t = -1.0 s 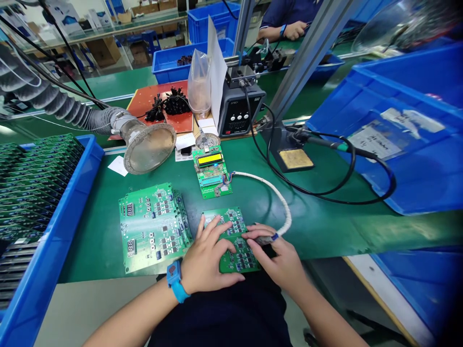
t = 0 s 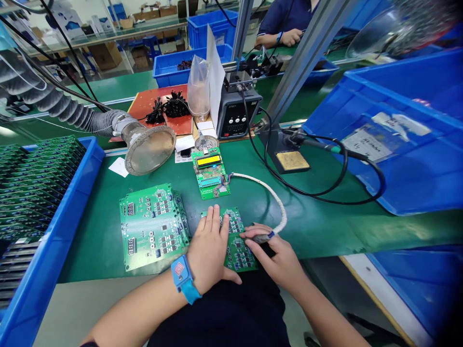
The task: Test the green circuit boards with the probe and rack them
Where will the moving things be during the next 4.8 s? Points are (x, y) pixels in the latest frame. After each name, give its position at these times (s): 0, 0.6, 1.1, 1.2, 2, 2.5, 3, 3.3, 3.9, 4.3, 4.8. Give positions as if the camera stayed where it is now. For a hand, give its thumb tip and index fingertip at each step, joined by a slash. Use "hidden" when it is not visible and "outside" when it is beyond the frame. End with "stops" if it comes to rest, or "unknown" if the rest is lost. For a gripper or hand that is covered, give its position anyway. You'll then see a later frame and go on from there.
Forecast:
test probe with white cable: (263, 237) (263, 237) (263, 238) (263, 238) (249, 206) stops
green circuit board panel: (229, 240) (229, 240) (229, 240) (229, 239) (157, 222) (152, 226) stops
left hand: (240, 286)/(227, 216) (239, 288)/(229, 215) (239, 286)/(229, 215) (238, 286)/(231, 215) (172, 270)/(167, 199) (241, 276)/(240, 241) (229, 269)/(234, 259) (231, 268)/(235, 264) (231, 269)/(230, 257) (232, 270)/(230, 257) (239, 280)/(233, 244)
right hand: (248, 240)/(243, 236) (248, 240)/(243, 236) (248, 240)/(243, 236) (249, 240)/(244, 237) (238, 209)/(235, 206) stops

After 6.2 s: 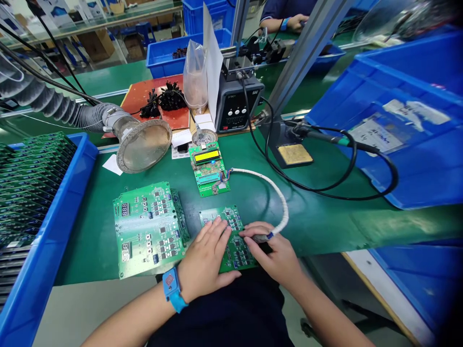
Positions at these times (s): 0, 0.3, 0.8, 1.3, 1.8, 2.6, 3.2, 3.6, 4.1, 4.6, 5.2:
test probe with white cable: (261, 237) (260, 237) (260, 237) (260, 236) (261, 236) (265, 208) (246, 205) stops
green circuit board panel: (228, 239) (228, 239) (227, 238) (228, 239) (228, 239) (233, 283) (149, 226) (150, 224) (149, 224) (142, 228) (142, 228)
left hand: (237, 276)/(234, 229) (242, 277)/(233, 229) (238, 284)/(227, 227) (238, 285)/(226, 225) (237, 286)/(226, 226) (237, 344)/(242, 262) (154, 272)/(149, 211) (151, 269)/(146, 209) (153, 270)/(148, 204) outside/(223, 333) (233, 271)/(237, 259)
right hand: (248, 237)/(244, 235) (248, 239)/(244, 235) (248, 239)/(243, 235) (248, 238)/(243, 235) (248, 239)/(243, 235) (251, 210)/(247, 206) (236, 208)/(233, 205) stops

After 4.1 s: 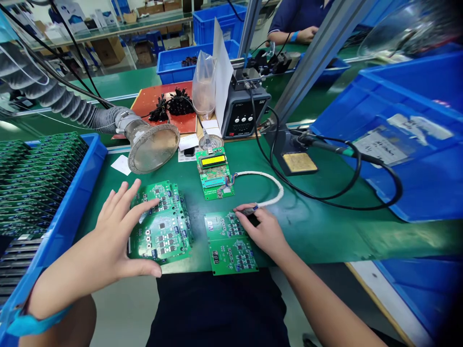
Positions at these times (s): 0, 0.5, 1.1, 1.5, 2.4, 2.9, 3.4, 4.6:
test probe with white cable: (249, 210) (249, 210) (250, 210) (249, 210) (249, 210) (268, 242) (265, 243) (263, 243)
left hand: (160, 268)/(157, 204) outside/(230, 330) (236, 275)/(240, 262) (237, 274)/(240, 266) (237, 259)/(238, 237) (232, 252)/(233, 235) (230, 236)/(232, 236) (234, 239)/(241, 221)
right hand: (239, 213)/(236, 211) (239, 213)/(236, 212) (239, 212)/(236, 211) (239, 213)/(236, 211) (238, 212)/(235, 211) (254, 241)/(251, 238) (252, 244)/(248, 239) (250, 245)/(247, 240)

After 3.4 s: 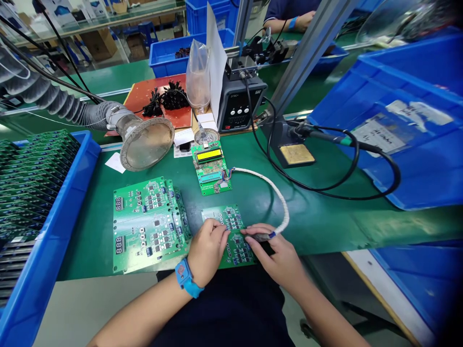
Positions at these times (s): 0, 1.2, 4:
left hand: (228, 230)/(230, 231) (232, 233)/(239, 215) outside

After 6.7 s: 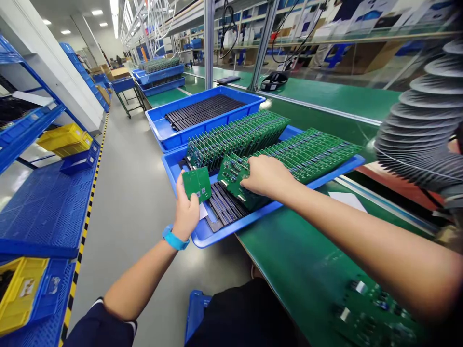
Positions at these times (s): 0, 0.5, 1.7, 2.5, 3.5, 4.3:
stack of green circuit board panels: (242, 181) (249, 165) (236, 180) (232, 188) (246, 188) (238, 192)
small green circuit board: (197, 184) (202, 189) hidden hidden hidden (199, 205)
left hand: (193, 193)/(182, 170) (201, 194)/(189, 170) (228, 203)/(220, 193) (234, 206)/(226, 195) (243, 214)/(231, 200) (225, 190)/(218, 185)
right hand: (247, 179)/(251, 171) (244, 166)/(254, 154) (235, 172)/(240, 170) (240, 189)/(237, 184) (278, 187)/(274, 190) (254, 202)/(248, 203)

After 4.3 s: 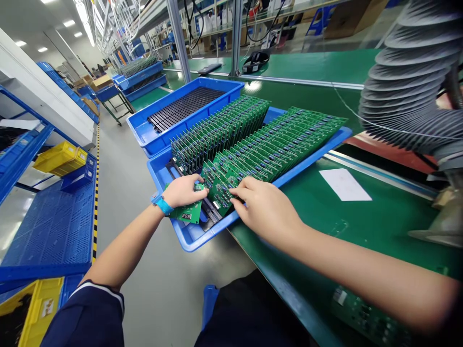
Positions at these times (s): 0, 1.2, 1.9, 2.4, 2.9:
stack of green circuit board panels: (221, 188) (228, 180) stops
small green circuit board: (189, 206) (213, 195) stops
left hand: (207, 188)/(201, 184) (232, 217)/(218, 199) (216, 202)/(211, 186) (192, 157)/(210, 167) (200, 148)/(221, 164)
right hand: (234, 197)/(230, 199) (248, 203)/(244, 180) (260, 187)/(253, 169) (281, 187)/(274, 174) (266, 202)/(280, 172)

